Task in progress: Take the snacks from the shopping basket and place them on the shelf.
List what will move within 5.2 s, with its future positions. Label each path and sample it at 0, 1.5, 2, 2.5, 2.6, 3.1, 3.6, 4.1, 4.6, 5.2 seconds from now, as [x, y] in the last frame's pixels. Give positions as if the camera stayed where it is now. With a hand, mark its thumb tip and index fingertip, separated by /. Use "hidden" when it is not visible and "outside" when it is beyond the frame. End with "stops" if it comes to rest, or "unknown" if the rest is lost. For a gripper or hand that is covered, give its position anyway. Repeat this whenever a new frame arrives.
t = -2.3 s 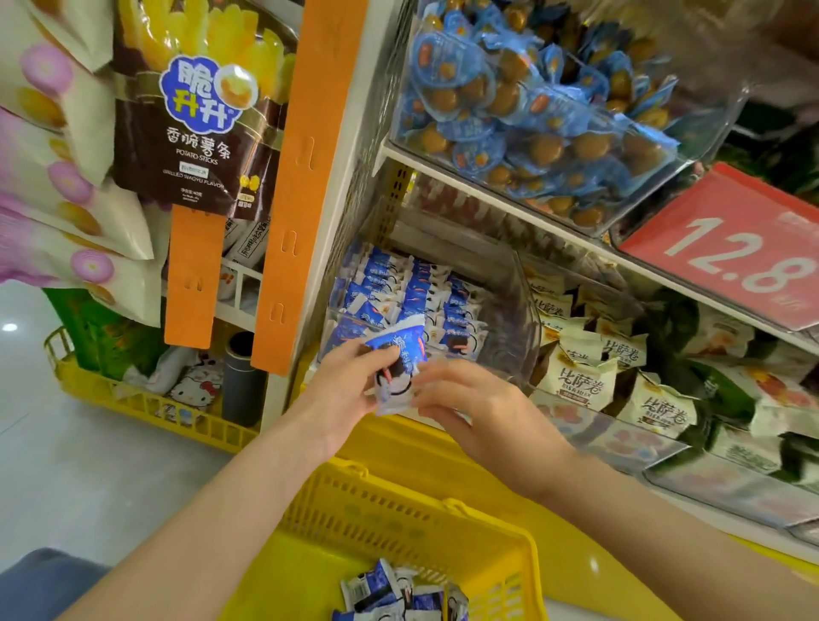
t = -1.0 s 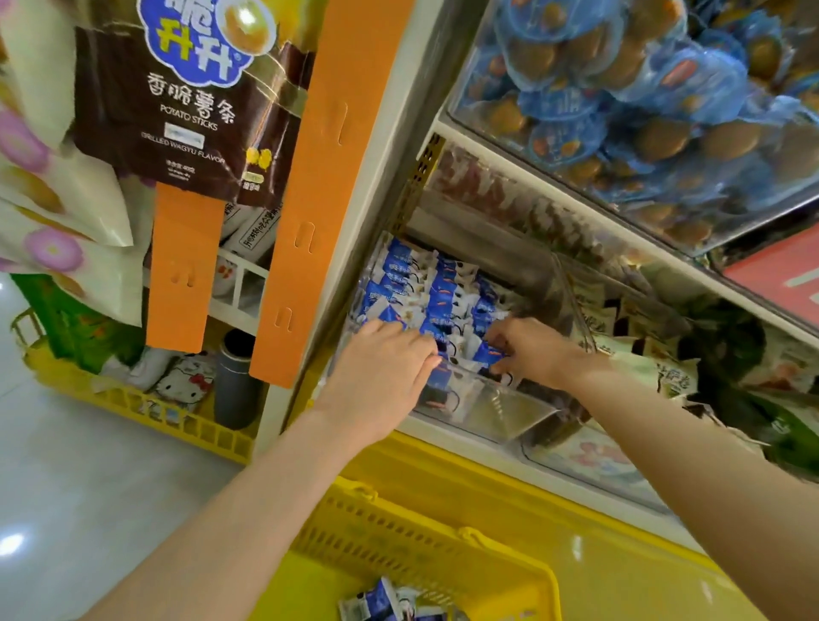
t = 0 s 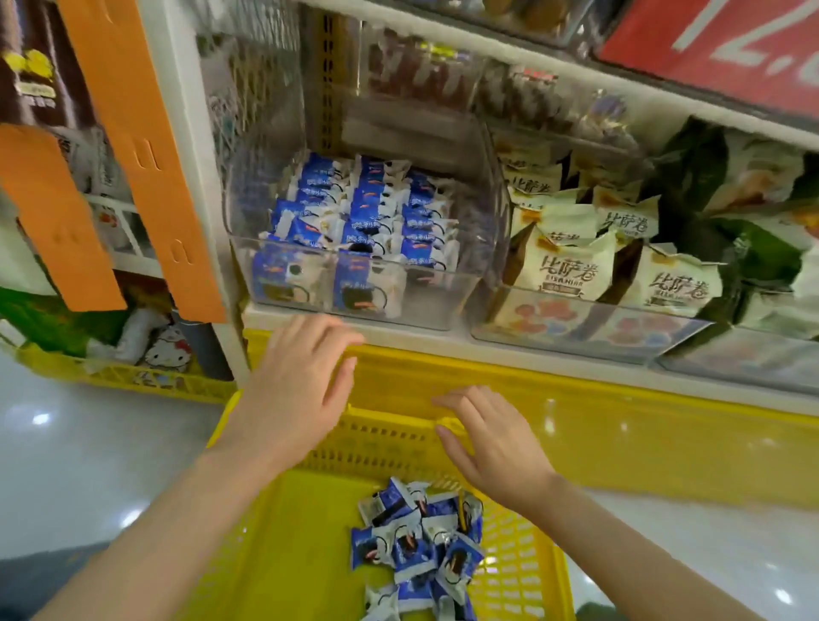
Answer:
blue and white Oreo packet: hidden [442, 597] [429, 563] [443, 515] [438, 498] [401, 432] [476, 199] [426, 249] [414, 251] [407, 250]
blue and white Oreo packet: hidden [352, 578] [367, 529] [408, 470] [411, 446] [366, 355] [305, 259] [299, 240] [316, 251] [353, 255]
blue and white Oreo packet: hidden hidden [377, 562] [403, 555] [396, 535] [326, 414] [319, 334] [300, 310] [312, 322] [275, 264]
left hand: [355, 354]/[360, 339] [359, 561]/[352, 560] [372, 522]/[355, 523] [428, 503]/[419, 479] [413, 476]/[420, 463] [356, 381]/[371, 359] [294, 252]/[308, 262] [276, 224]/[293, 236] [300, 233]/[309, 250] [301, 261]/[321, 249]
right hand: [434, 425]/[434, 407] [431, 569]/[432, 550] [410, 535]/[412, 535] [422, 480]/[419, 456] [422, 467]/[431, 429] [374, 448]/[390, 434] [445, 212]/[474, 195] [426, 256]/[427, 233] [409, 241]/[410, 230] [361, 261]/[365, 270]

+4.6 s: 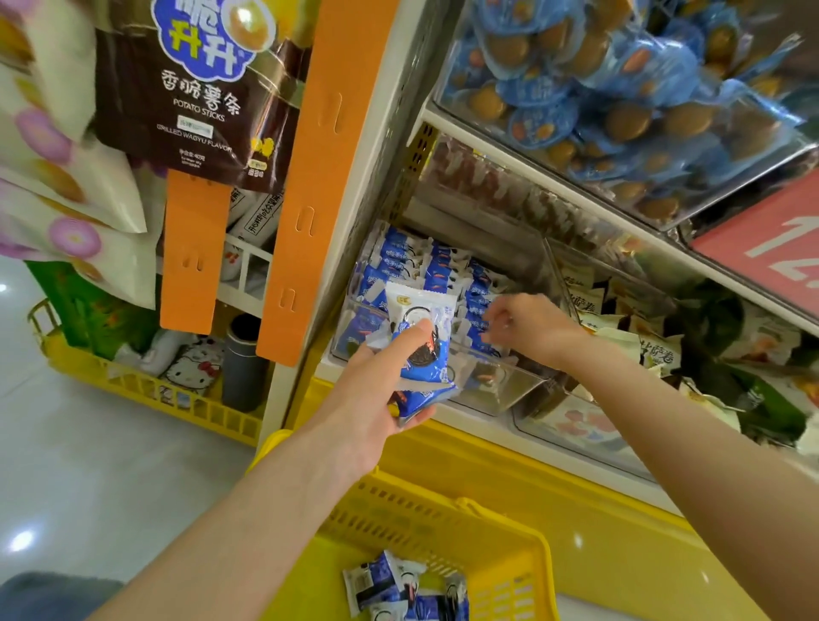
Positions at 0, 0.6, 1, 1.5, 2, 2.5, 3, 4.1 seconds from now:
blue and white Oreo packet: [421, 330] [463, 346] [478, 409] [520, 320] [489, 378] [484, 382] stops
blue and white Oreo packet: [420, 397] [409, 343] [432, 355] [417, 349] [418, 349] [427, 347] [462, 354] [413, 221]
left hand: [433, 322]/[423, 332] [452, 354]/[440, 336] [470, 374]/[442, 351] [418, 321]/[416, 314] [418, 318]/[414, 317] [428, 332]/[429, 319] [472, 334]/[465, 296] [407, 316]/[401, 326]
right hand: [481, 331]/[481, 321] [483, 358]/[480, 365] [467, 405]/[461, 377] [513, 325]/[514, 301] [485, 355]/[484, 361] [479, 310]/[458, 322] [451, 361]/[447, 313] [420, 220]/[423, 211]

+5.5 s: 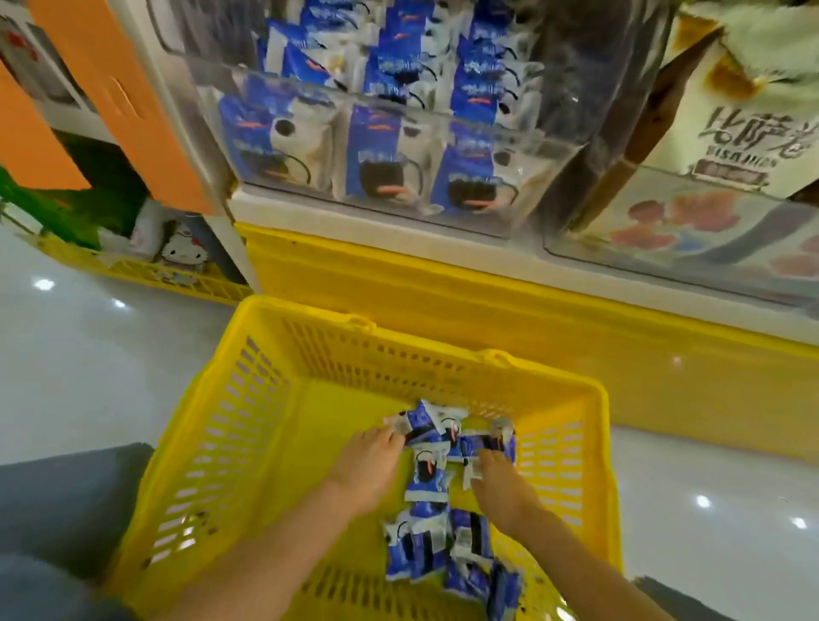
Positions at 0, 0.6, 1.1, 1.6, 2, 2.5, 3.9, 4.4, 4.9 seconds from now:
blue and white Oreo packet: [477, 451] [461, 457] [453, 461] [409, 455] [434, 425] [475, 51] outside outside hidden
blue and white Oreo packet: [429, 470] [426, 466] [402, 472] [386, 438] [382, 413] [285, 185] [236, 48] [268, 58] outside
left hand: [390, 454]/[401, 432] [430, 471]/[422, 465] [407, 471]/[407, 462] [420, 422]/[436, 434] [435, 385]/[434, 372] [300, 167]/[295, 138] [258, 65]/[235, 5] [245, 59]/outside [258, 47]/[301, 38]
right hand: [475, 469]/[476, 440] [459, 459]/[472, 451] [447, 461]/[466, 461] [428, 445]/[414, 430] [410, 420]/[422, 380] [440, 58]/outside outside [260, 37]/outside outside

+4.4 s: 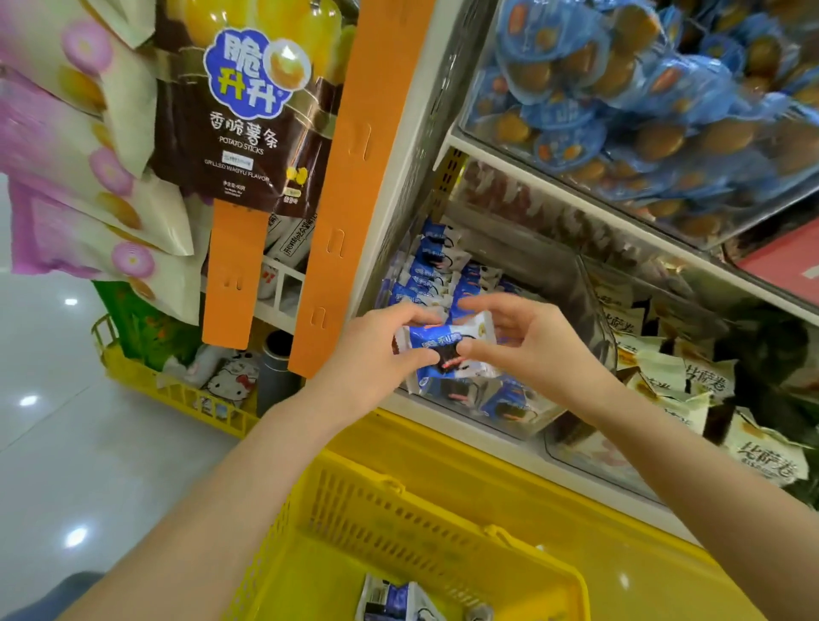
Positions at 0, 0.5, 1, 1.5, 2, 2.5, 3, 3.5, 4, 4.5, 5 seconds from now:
blue and white Oreo packet: [448, 348] [464, 271] [436, 254] [440, 255] [440, 255] [440, 255] [440, 255] [440, 255] [440, 255] [440, 255] hidden
blue and white Oreo packet: outside outside outside outside outside outside outside outside [477, 578] [523, 466] [458, 268]
blue and white Oreo packet: outside outside outside outside outside outside outside outside [433, 614] [454, 457] [411, 339]
left hand: [437, 347]/[447, 306] [434, 335]/[441, 324] [424, 345]/[430, 345] [424, 338]/[442, 330] [451, 436]/[463, 413] outside outside outside [450, 576]/[442, 568] [466, 456]/[458, 423] [424, 338]/[416, 322]
right hand: [451, 344]/[453, 296] [463, 263]/[471, 251] [444, 258]/[441, 242] [466, 283]/[473, 261] [520, 503]/[513, 478] outside outside outside [481, 580]/[470, 580] [525, 467]/[523, 468] [459, 265]/[467, 269]

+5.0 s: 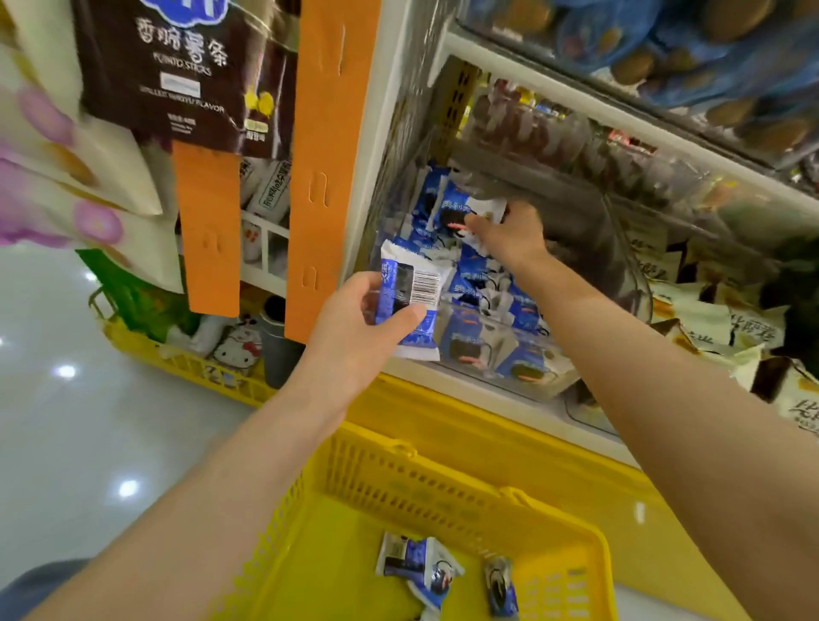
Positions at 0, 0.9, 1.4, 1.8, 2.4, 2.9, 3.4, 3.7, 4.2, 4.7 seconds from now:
blue and white Oreo packet: [466, 215] [447, 216] [447, 216] [447, 216] hidden hidden hidden hidden hidden hidden
blue and white Oreo packet: [409, 298] [436, 290] [468, 290] [514, 211] [436, 222] stops
left hand: [426, 296]/[414, 278] [435, 277]/[451, 276] [456, 288]/[459, 274] [442, 296]/[449, 272] [439, 295]/[446, 289] [491, 434]/[499, 413] outside/[405, 603] outside outside outside
right hand: [467, 211]/[476, 216] [423, 352]/[425, 266] [488, 285]/[470, 289] [500, 216]/[512, 197] [441, 213]/[443, 194] [544, 499]/[528, 476] outside outside outside outside

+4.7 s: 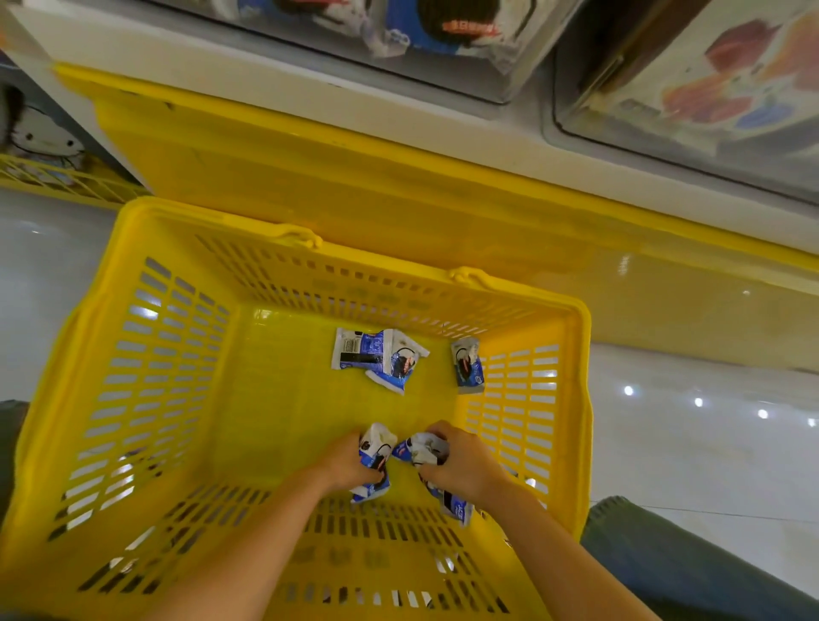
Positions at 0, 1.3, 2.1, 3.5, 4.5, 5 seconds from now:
blue and white Oreo packet: [375, 447] outside hidden hidden hidden hidden
blue and white Oreo packet: [370, 487] [185, 148] hidden hidden hidden hidden
blue and white Oreo packet: [421, 449] outside outside hidden hidden hidden
blue and white Oreo packet: [452, 503] [268, 352] hidden hidden hidden hidden
left hand: [383, 474]/[377, 444] [252, 151]/[259, 141] unknown
right hand: [418, 464]/[421, 432] [315, 13]/[378, 84] outside outside outside unknown

